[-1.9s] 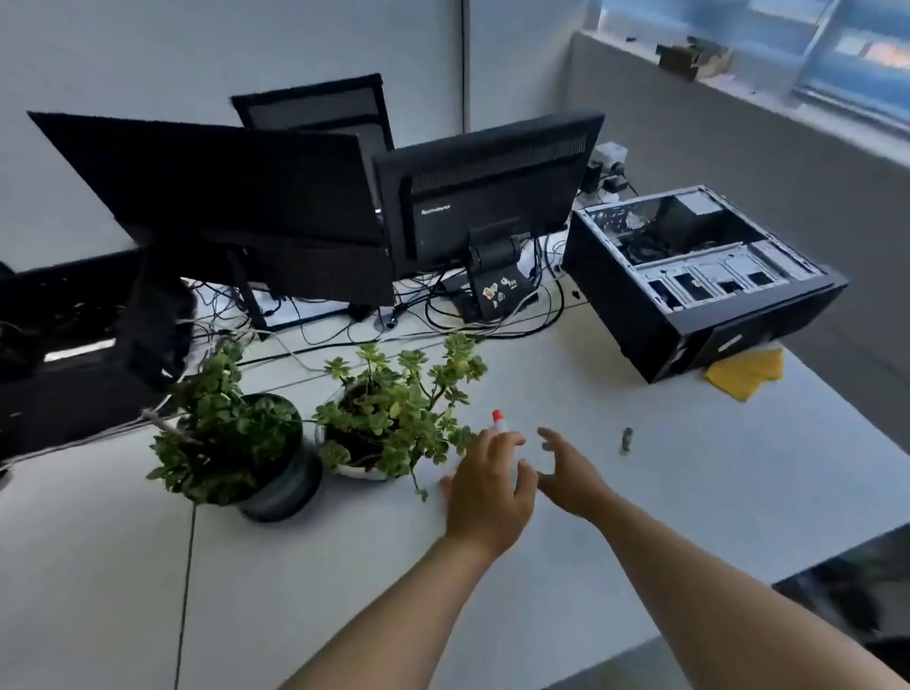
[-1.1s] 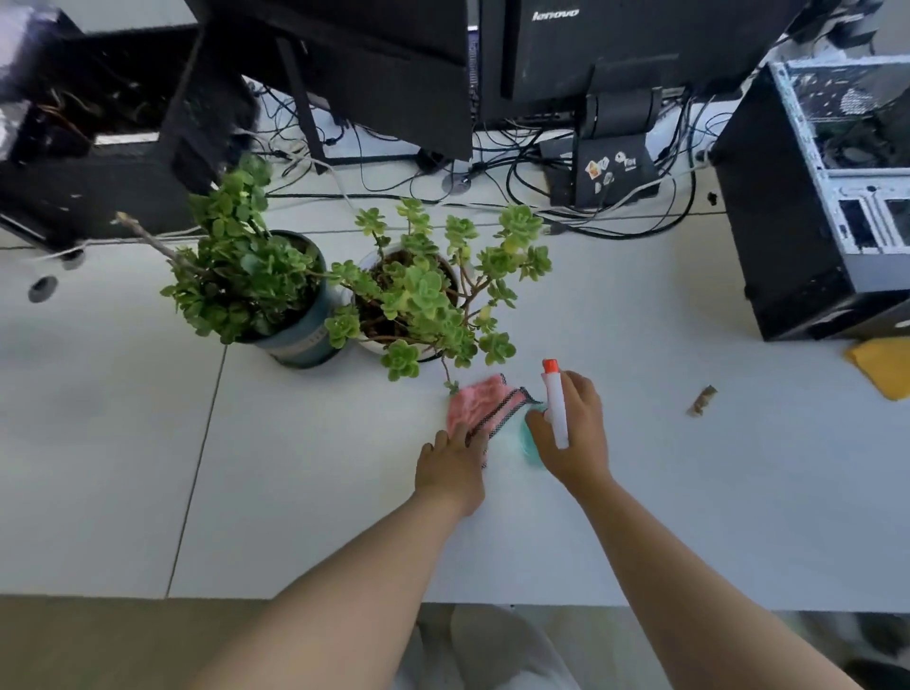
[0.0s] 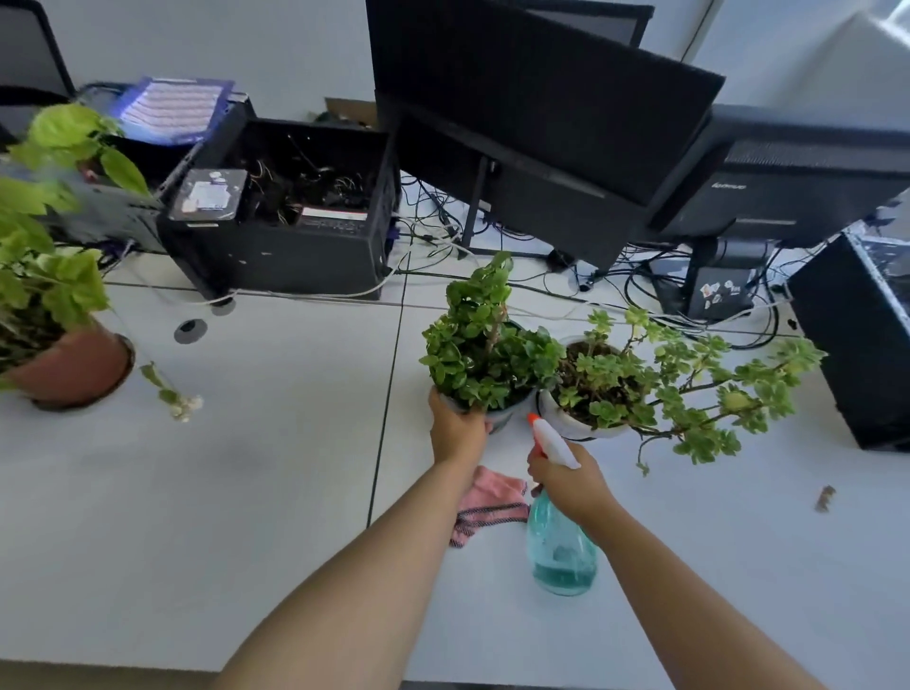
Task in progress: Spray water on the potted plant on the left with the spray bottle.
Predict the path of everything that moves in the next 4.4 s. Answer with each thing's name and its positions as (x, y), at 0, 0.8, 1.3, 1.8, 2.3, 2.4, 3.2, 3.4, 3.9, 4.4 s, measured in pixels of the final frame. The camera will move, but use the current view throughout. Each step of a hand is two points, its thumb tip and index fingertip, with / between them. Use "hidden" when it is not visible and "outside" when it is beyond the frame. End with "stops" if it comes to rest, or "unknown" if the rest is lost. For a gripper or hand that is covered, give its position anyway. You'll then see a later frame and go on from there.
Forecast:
teal spray bottle with white and red nozzle: (557, 519) (574, 533) (577, 537) (587, 533) (584, 526) (584, 524) (595, 526) (600, 526) (624, 519) (616, 505)
left hand: (481, 398)/(453, 381) (470, 415)/(438, 382) (477, 410)/(448, 380) (488, 424)/(452, 390) (477, 417)/(429, 384) (476, 420)/(439, 381) (480, 401)/(434, 380) (476, 409)/(439, 374) (468, 373)/(445, 364) (436, 399)/(448, 385)
right hand: (535, 456)/(528, 462) (536, 451)/(532, 454) (532, 443)/(519, 441) (536, 447)/(524, 437) (538, 444)/(534, 453) (535, 441)/(532, 452) (539, 445)/(534, 455) (544, 442)/(540, 451) (547, 432)/(547, 437) (538, 419)/(528, 400)

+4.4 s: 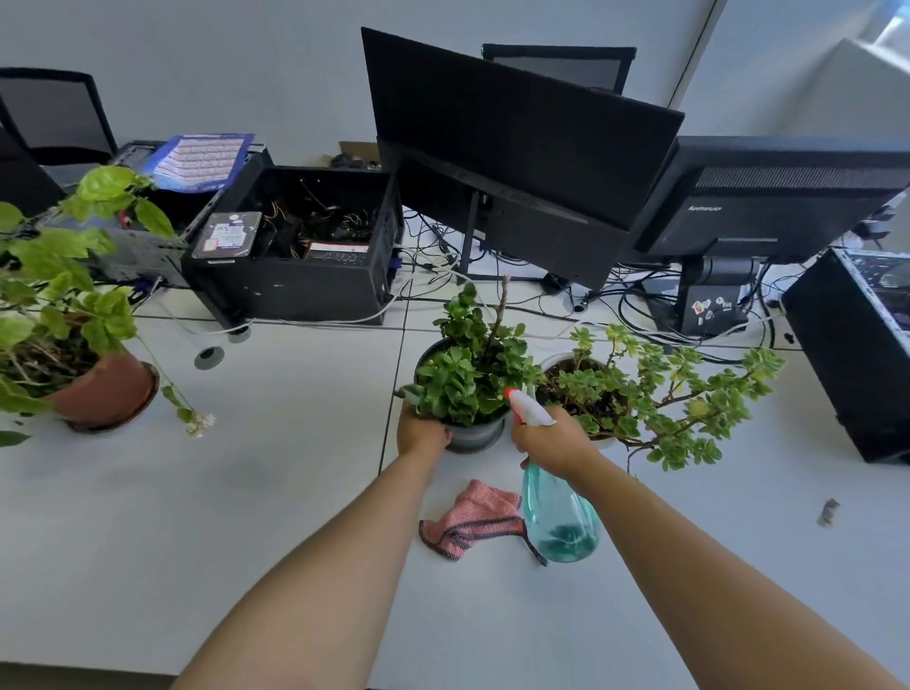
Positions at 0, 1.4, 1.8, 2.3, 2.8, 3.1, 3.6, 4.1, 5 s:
teal spray bottle with white and red nozzle: (556, 495) (526, 488) (540, 480) (528, 530) (543, 525) (543, 526) (536, 522) (540, 515) (520, 511)
dark green leafy plant in teal pot: (469, 378) (465, 380) (467, 376) (465, 382) (451, 382) stops
left hand: (428, 416)/(440, 403) (442, 424)/(425, 401) (431, 410)/(424, 381) (442, 423)/(428, 408) (415, 417)/(409, 401) (453, 435)/(412, 405) (443, 432)/(415, 399) (430, 430)/(412, 390) (412, 415)/(408, 379)
right hand: (517, 430)/(510, 414) (503, 421)/(509, 413) (511, 410)/(509, 397) (501, 467)/(502, 474) (521, 452)/(512, 444) (516, 460)/(510, 456) (510, 453)/(503, 455) (514, 448)/(506, 441) (489, 445)/(478, 441)

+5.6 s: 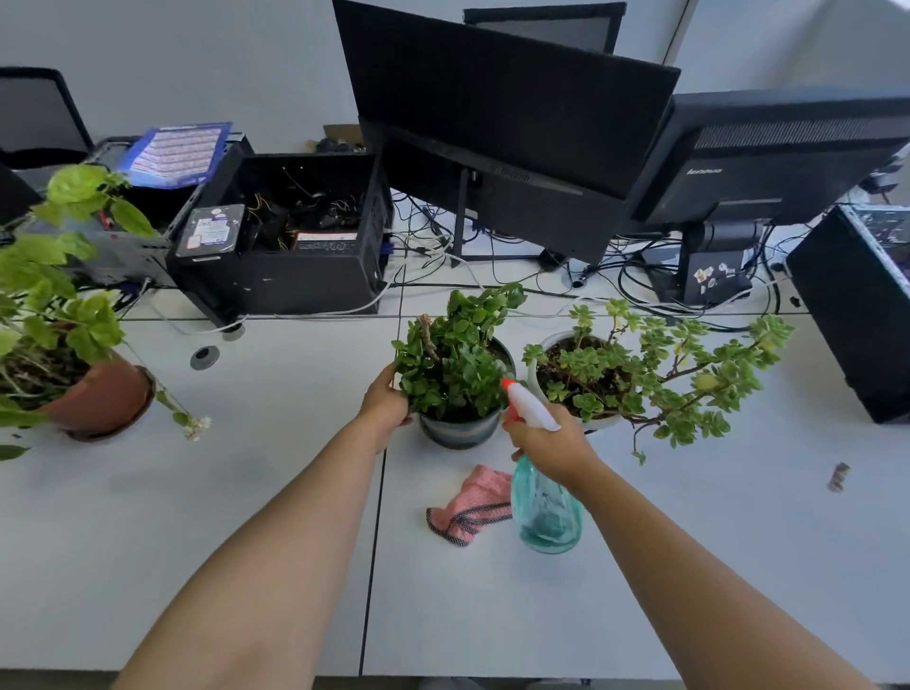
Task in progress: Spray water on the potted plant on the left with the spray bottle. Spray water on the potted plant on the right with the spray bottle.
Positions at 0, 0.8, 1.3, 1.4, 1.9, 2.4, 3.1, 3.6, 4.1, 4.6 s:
teal spray bottle with white and red nozzle: (543, 489) (568, 450) (539, 381) (537, 378) (554, 484) (627, 518) (651, 523) (632, 556) (634, 546) (650, 551)
light green branching succulent in white pot: (593, 376) (593, 376) (593, 376) (593, 376) (593, 376) (593, 376) (628, 377) (646, 387) (657, 393) (654, 395)
left hand: (409, 391)/(411, 364) (398, 409)/(406, 383) (401, 402)/(407, 385) (406, 402)/(411, 394) (397, 410)/(423, 415) (535, 431)/(544, 435) (550, 410)/(562, 424) (585, 437)/(593, 447) (580, 438)/(585, 439) (591, 446)/(599, 450)
right hand: (512, 428)/(512, 433) (513, 403)/(506, 395) (492, 365)/(475, 372) (489, 363)/(476, 368) (526, 422)/(528, 428) (614, 448)/(607, 453) (637, 449)/(627, 452) (621, 494)/(616, 500) (619, 474)/(605, 474) (628, 472)/(614, 457)

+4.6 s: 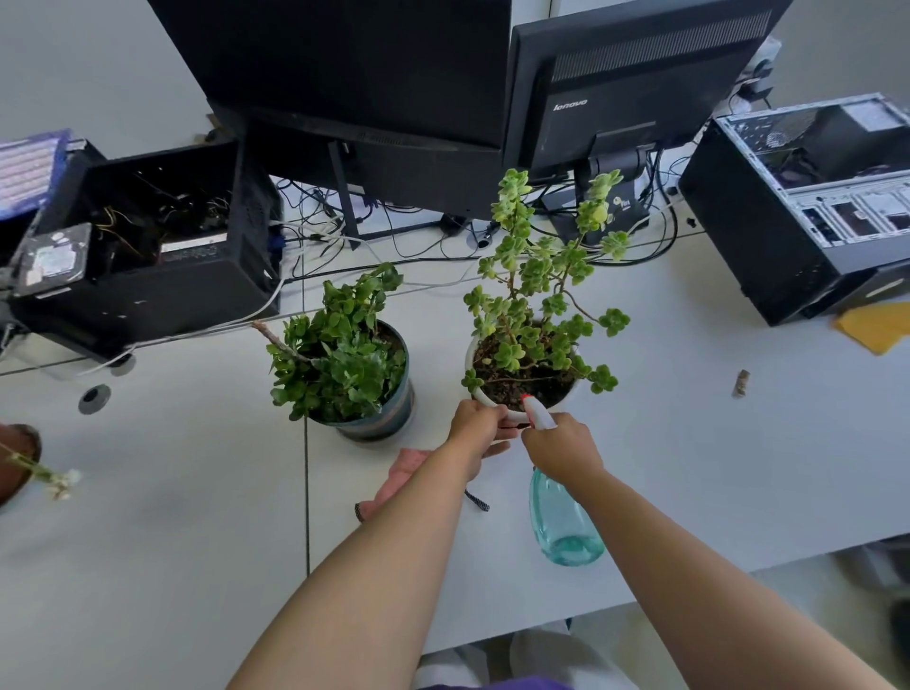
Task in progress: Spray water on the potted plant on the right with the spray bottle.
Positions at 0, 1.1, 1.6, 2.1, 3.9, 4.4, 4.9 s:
teal spray bottle with white and red nozzle: (562, 499) (597, 502) (603, 490) (598, 490) (657, 451) (643, 431) (643, 428)
light green branching succulent in white pot: (528, 350) (521, 353) (520, 354) (515, 354) (512, 365) stops
left hand: (500, 409)/(509, 411) (459, 389)/(440, 381) (469, 391)/(456, 374) (470, 401)/(457, 389) (462, 419)/(457, 422) (468, 388)/(458, 371) (465, 396)/(452, 390)
right hand: (532, 428)/(521, 415) (557, 430)/(554, 438) (571, 427)/(569, 441) (556, 432)/(555, 436) (601, 418)/(606, 395) (579, 399)/(576, 383) (593, 374)/(592, 369)

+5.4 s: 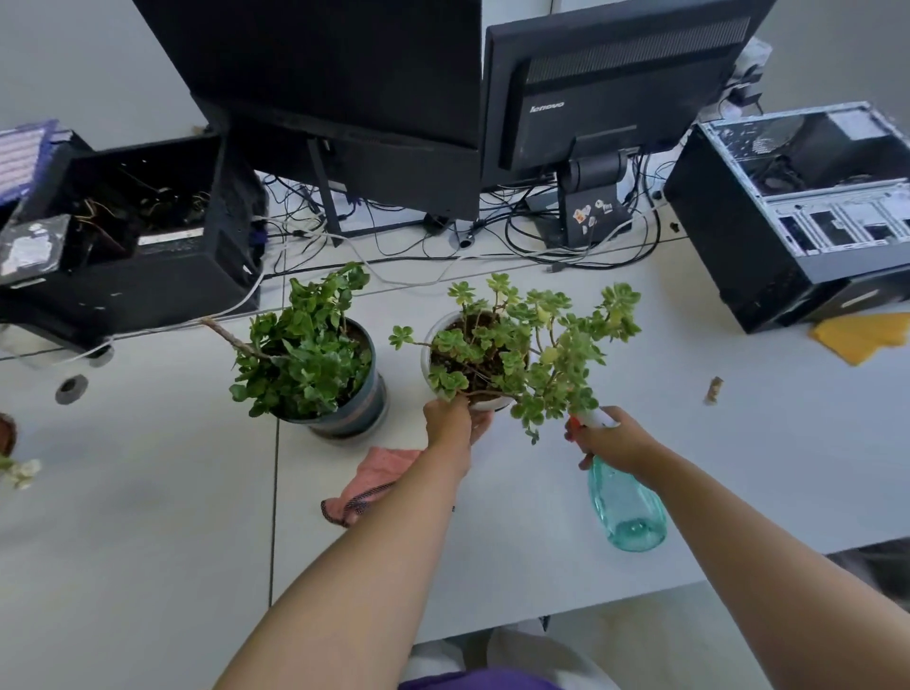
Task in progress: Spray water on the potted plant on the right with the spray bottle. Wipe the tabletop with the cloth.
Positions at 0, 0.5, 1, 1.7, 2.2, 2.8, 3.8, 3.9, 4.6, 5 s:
teal spray bottle with white and red nozzle: (621, 491) (673, 443) (626, 425) (639, 432) (652, 440) stops
pink cloth with gray trim: (373, 482) (373, 482) (373, 482) (373, 482) (373, 482) (402, 469) (428, 419) (433, 448) (464, 447) (429, 447)
dark green leafy plant in teal pot: (316, 363) (316, 363) (316, 363) (316, 363) (316, 363) (316, 363) (316, 363) (316, 363) (318, 364) (317, 331)
light green branching succulent in white pot: (486, 356) (488, 354) (484, 355) (498, 346) (510, 343) stops
left hand: (465, 401)/(471, 396) (470, 403)/(474, 403) (468, 406)/(473, 405) (497, 394)/(502, 394) (502, 402)/(507, 400) (376, 469)/(379, 481) (377, 460)/(373, 439) (393, 485)/(399, 460) (367, 417)/(314, 413) (359, 390)/(311, 377)
right hand: (576, 437)/(581, 433) (608, 398)/(612, 384) (558, 354)/(562, 354) (648, 400)/(648, 381) (659, 419)/(674, 421) (413, 513)/(419, 510) (419, 422)/(421, 435) (447, 453)/(459, 472) (423, 441)/(436, 412) (381, 445)/(381, 416)

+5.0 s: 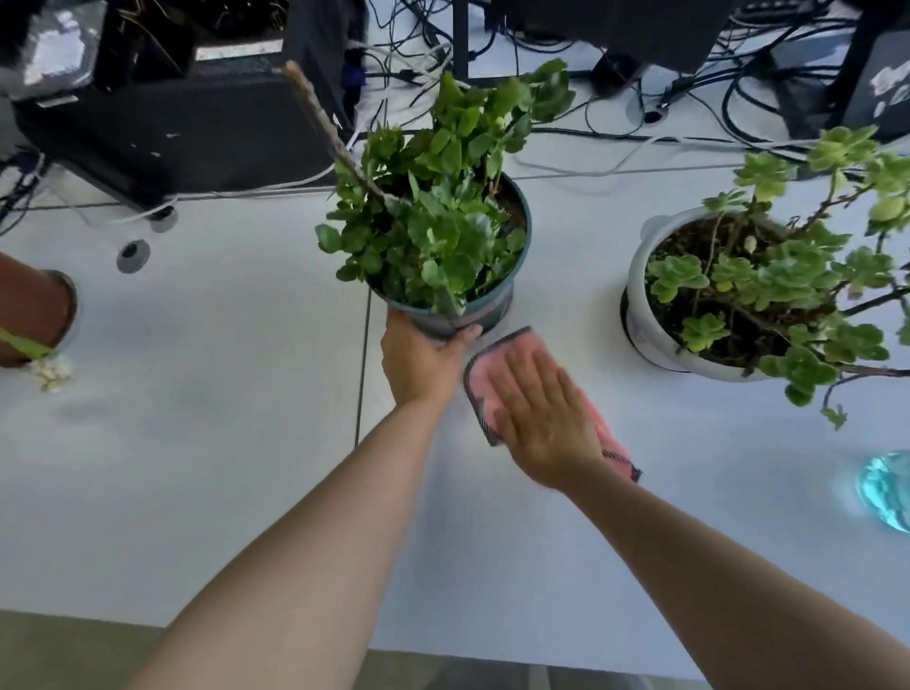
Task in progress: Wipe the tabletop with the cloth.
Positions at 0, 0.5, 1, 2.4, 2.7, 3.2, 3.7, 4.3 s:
pink cloth with gray trim: (537, 398) (511, 416) (479, 395) (711, 450) (702, 452) (666, 310) (653, 344) (713, 407)
dark green leafy plant in teal pot: (441, 228) (471, 164) stops
light green branching succulent in white pot: (732, 292) (732, 292) (732, 292) (722, 295) (744, 260) (862, 246) stops
left hand: (484, 324)/(415, 293) (452, 280)/(412, 256) (346, 391)/(321, 372) (726, 365)/(654, 296) (791, 331)/(703, 266) (643, 323)/(606, 293) (496, 402)/(450, 386) (496, 402)/(450, 386)
right hand: (501, 405)/(501, 361) (461, 438)/(448, 388) (428, 419)/(410, 378) (680, 425)/(706, 386) (664, 443)/(669, 396) (658, 308)/(689, 272) (641, 356)/(641, 310) (690, 391)/(730, 368)

